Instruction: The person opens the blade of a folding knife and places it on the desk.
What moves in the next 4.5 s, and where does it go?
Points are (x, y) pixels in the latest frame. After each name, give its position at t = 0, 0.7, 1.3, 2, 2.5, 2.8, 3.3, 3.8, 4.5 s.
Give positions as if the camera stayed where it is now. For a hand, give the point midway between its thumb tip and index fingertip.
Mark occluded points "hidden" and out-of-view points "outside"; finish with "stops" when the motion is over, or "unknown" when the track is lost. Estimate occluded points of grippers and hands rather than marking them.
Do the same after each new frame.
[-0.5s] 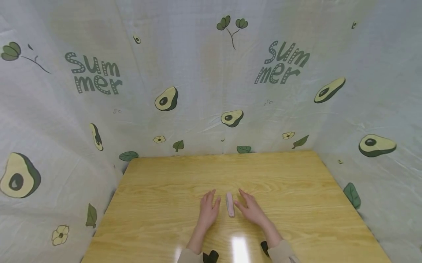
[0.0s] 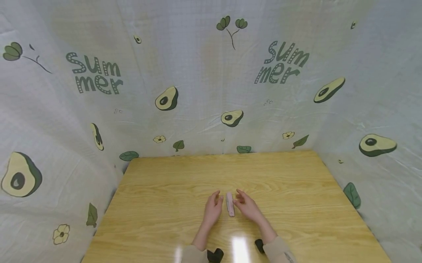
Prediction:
left hand: (222, 197) (227, 198) (228, 200) (230, 200) (231, 199) (231, 199) (229, 198) (224, 195) (215, 192)
right hand: (236, 198) (234, 199) (235, 198) (233, 198) (232, 197) (233, 198) (235, 197) (239, 196) (243, 193)

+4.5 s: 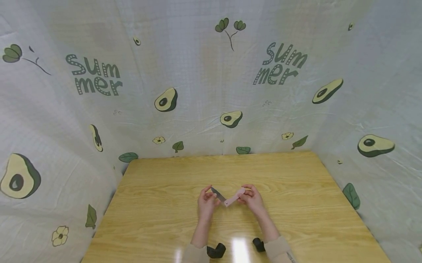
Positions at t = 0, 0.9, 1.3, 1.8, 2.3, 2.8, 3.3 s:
left hand: (214, 193) (209, 194) (209, 195) (209, 198) (211, 198) (211, 202) (212, 203)
right hand: (242, 193) (246, 194) (247, 196) (248, 194) (250, 196) (248, 200) (247, 201)

